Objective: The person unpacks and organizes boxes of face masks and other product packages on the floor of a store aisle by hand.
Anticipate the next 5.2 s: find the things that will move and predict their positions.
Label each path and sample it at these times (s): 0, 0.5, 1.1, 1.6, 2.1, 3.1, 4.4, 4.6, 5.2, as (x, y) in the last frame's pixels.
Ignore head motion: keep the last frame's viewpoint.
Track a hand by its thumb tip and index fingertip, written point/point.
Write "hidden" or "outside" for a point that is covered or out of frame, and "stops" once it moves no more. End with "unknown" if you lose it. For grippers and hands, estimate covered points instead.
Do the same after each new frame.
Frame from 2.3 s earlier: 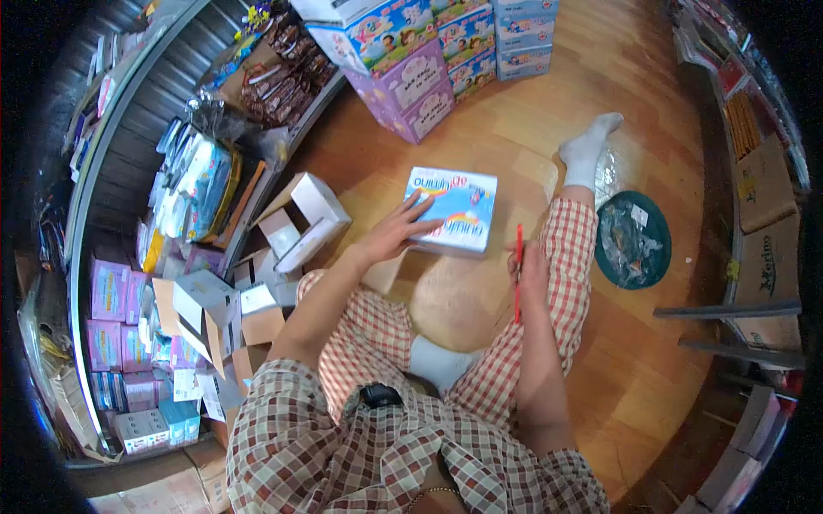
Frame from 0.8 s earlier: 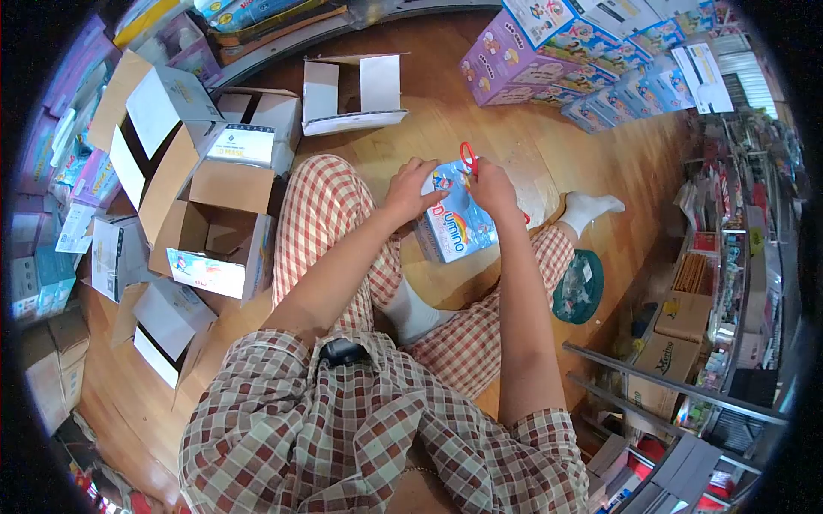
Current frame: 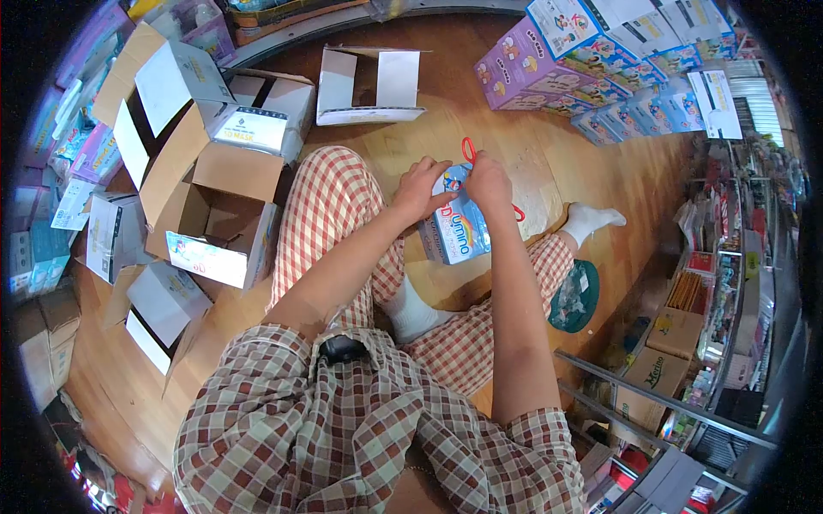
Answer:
red-handled scissors: (486, 175) (485, 178) (487, 204) (496, 244) (503, 307) (505, 254) (486, 277) (442, 300) (536, 260)
blue and white Domino mask box: (457, 216) (454, 217) (462, 217) (467, 220) (475, 218) (481, 222) (480, 224) (479, 213) (473, 233)
left hand: (453, 196)/(450, 165) (450, 195)/(449, 164) (454, 198)/(450, 168) (457, 198)/(452, 172) (458, 196)/(452, 169) (473, 268)/(499, 228) (470, 235)/(498, 225) (473, 229)/(497, 211) (451, 216)/(435, 174)
right hand: (475, 175)/(477, 166) (471, 173)/(476, 168) (474, 200)/(482, 193) (488, 242)/(494, 238) (497, 301)/(503, 293) (503, 248)/(503, 248) (483, 277)/(487, 273) (438, 302)/(440, 293) (534, 251)/(533, 254)

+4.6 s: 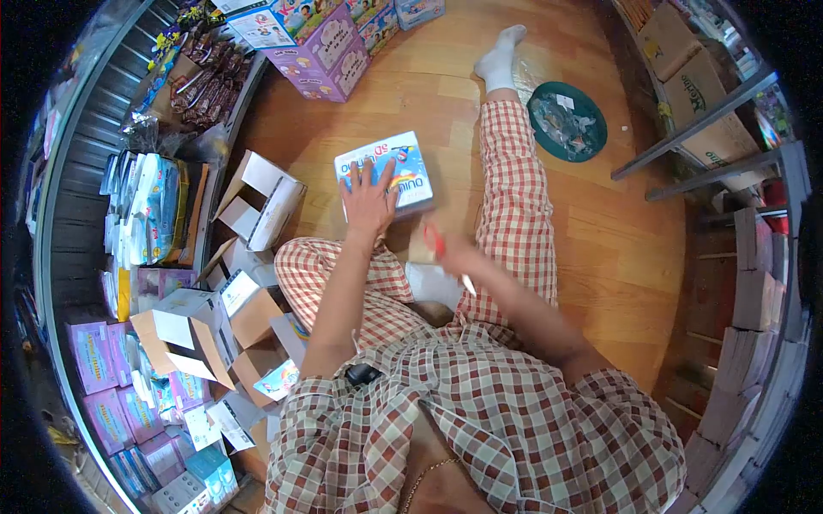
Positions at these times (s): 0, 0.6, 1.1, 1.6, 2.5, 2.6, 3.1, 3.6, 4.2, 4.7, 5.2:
red-handled scissors: (444, 254) (467, 147) (432, 238) (454, 160) (417, 139) (418, 139) (427, 150) (455, 164) (436, 153) (443, 166) (445, 157)
blue and white Domino mask box: (385, 177) (394, 195) stops
left hand: (397, 190)/(392, 161) (363, 207)/(323, 201) (365, 166)/(349, 160) (409, 203)/(378, 177) (411, 203)/(377, 174) (411, 203)/(377, 173) (408, 199)/(378, 174) stops
right hand: (439, 260)/(440, 251) (456, 145)/(460, 146) (415, 240)/(414, 242) (442, 158)/(447, 159) (413, 144)/(414, 142) (414, 144)/(413, 141) (429, 154)/(429, 152) (449, 173)/(452, 167) (431, 157)/(434, 153) (445, 174)/(442, 165) (445, 159)/(445, 154)

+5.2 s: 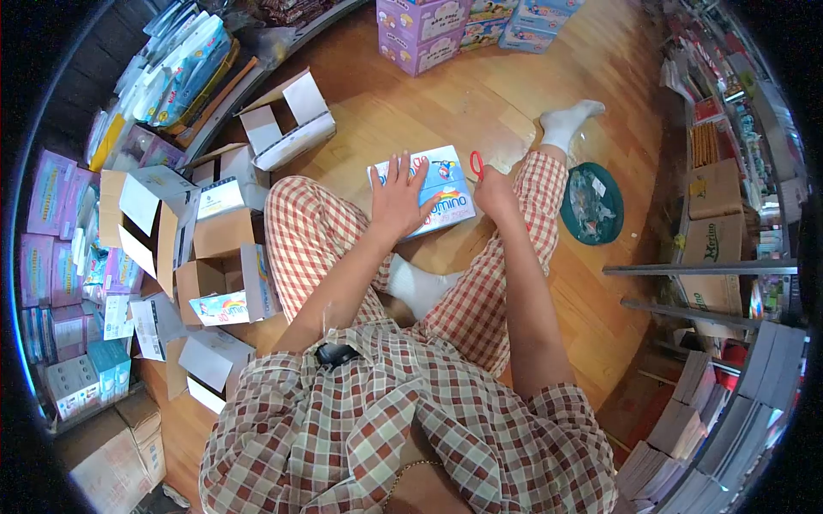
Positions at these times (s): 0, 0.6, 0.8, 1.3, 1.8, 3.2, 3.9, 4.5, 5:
red-handled scissors: (485, 179) (484, 192) (489, 213) (502, 198) (459, 196) (499, 205) (482, 187) (487, 183) (511, 219)
blue and white Domino mask box: (423, 191) (421, 192) (422, 193) (428, 189) (420, 189) (418, 197) (420, 190) (422, 189) (256, 163)
left hand: (437, 194)/(423, 158) (437, 195)/(423, 159) (438, 197)/(425, 161) (432, 193)/(421, 157) (429, 188)/(411, 150) (395, 155)/(386, 152) (363, 168)/(346, 155) (417, 239)/(427, 201) (304, 233)/(260, 173)
right hand: (484, 181)/(485, 176) (483, 201)/(484, 190) (482, 219)/(486, 211) (496, 198)/(502, 187) (452, 198)/(463, 185) (495, 193)/(489, 195) (462, 185)/(477, 176) (468, 173)/(468, 177) (516, 189)/(509, 190)

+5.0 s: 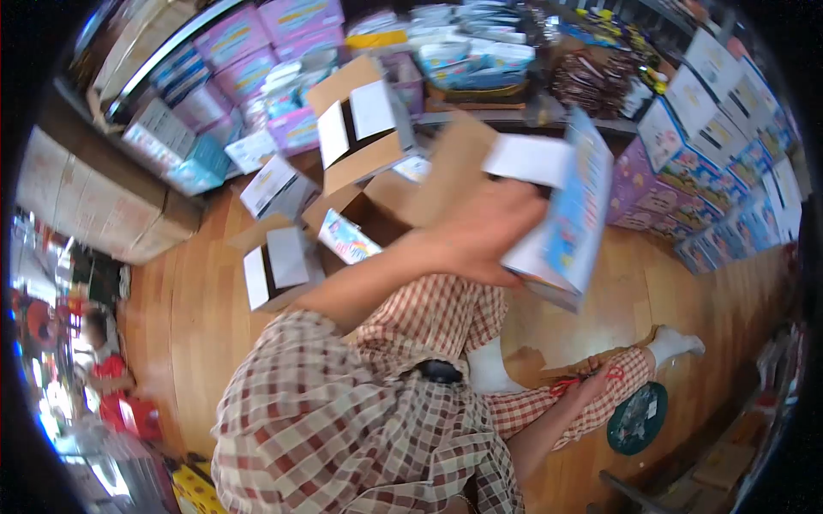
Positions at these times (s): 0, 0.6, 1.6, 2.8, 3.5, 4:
red-handled scissors: (589, 380) (589, 369) (590, 371) (599, 374) (619, 378) (576, 281)
blue and white Domino mask box: (534, 206) (220, 212) (233, 242) stops
white mask box with dark stripe: (720, 67) (720, 67) (720, 67) (728, 67) (553, 287) (545, 287)
left hand: (519, 276)/(540, 218) (228, 207)/(182, 198) (416, 141)/(419, 93) (722, 58)/(714, 24) (532, 275)/(547, 247) (537, 279)/(539, 244)
right hand: (611, 363)/(605, 360) (601, 349)/(594, 351) (601, 352)/(598, 355) (607, 360)/(599, 361) (617, 366)/(612, 367) (567, 272)/(573, 272)

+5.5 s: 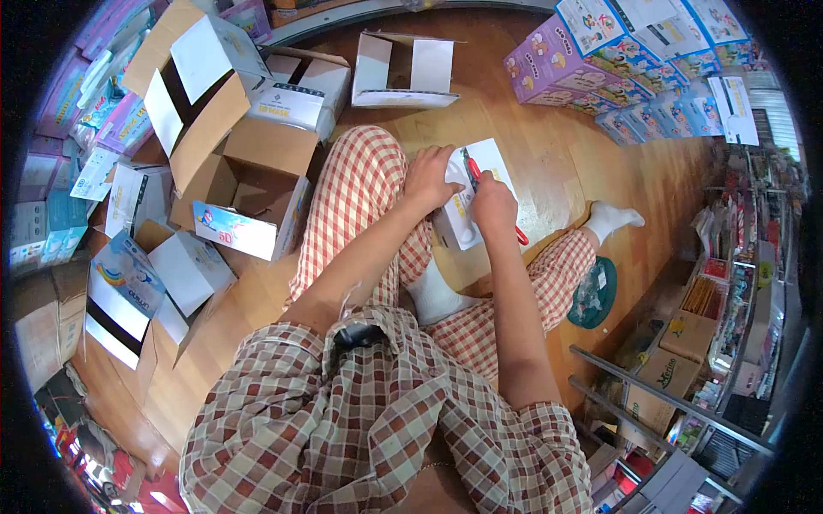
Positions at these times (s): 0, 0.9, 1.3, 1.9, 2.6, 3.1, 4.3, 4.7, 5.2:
red-handled scissors: (487, 191) (529, 245) (530, 217) (523, 214) (523, 240) (519, 225) (514, 230) (508, 241) (490, 277)
white mask box with dark stripe: (471, 194) (493, 190) (495, 189) (494, 187) (493, 183) (494, 182) (492, 182) (493, 183) (497, 192)
left hand: (460, 187)/(450, 148) (469, 199)/(471, 153) (475, 230)/(498, 197) unknown
right hand: (483, 188)/(485, 187) (530, 228)/(527, 231) (529, 209)/(525, 210) (520, 210)/(520, 211) (521, 231)/(516, 232) (518, 219)/(514, 221) (512, 224)/(511, 228) (506, 236)/(505, 240) (484, 276)/(481, 277)

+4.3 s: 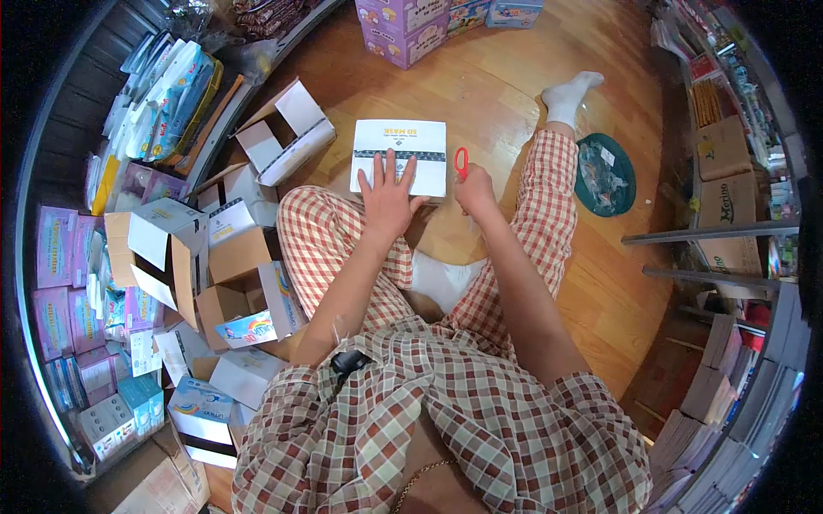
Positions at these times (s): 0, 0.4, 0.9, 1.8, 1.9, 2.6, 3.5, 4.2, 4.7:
red-handled scissors: (464, 179) (462, 193) (466, 236) (487, 210) (512, 188) (489, 170) (503, 211) (496, 182) (502, 183)
white mask box with dark stripe: (399, 159) (400, 159) (407, 163) (430, 182) (436, 181) (434, 185) stops
left hand: (423, 197)/(414, 157) (424, 198)/(413, 158) (405, 194)/(404, 158) (419, 139)/(405, 117) (446, 170)/(431, 141) (447, 183)/(438, 147) (446, 176)/(433, 141) stops
right hand: (457, 175)/(460, 179) (457, 190)/(460, 194) (459, 239)/(457, 242) (474, 201)/(468, 203) (503, 177)/(499, 180) (489, 176)/(488, 172) (494, 207)/(498, 209) (493, 183)/(491, 179) (495, 182)/(495, 180)

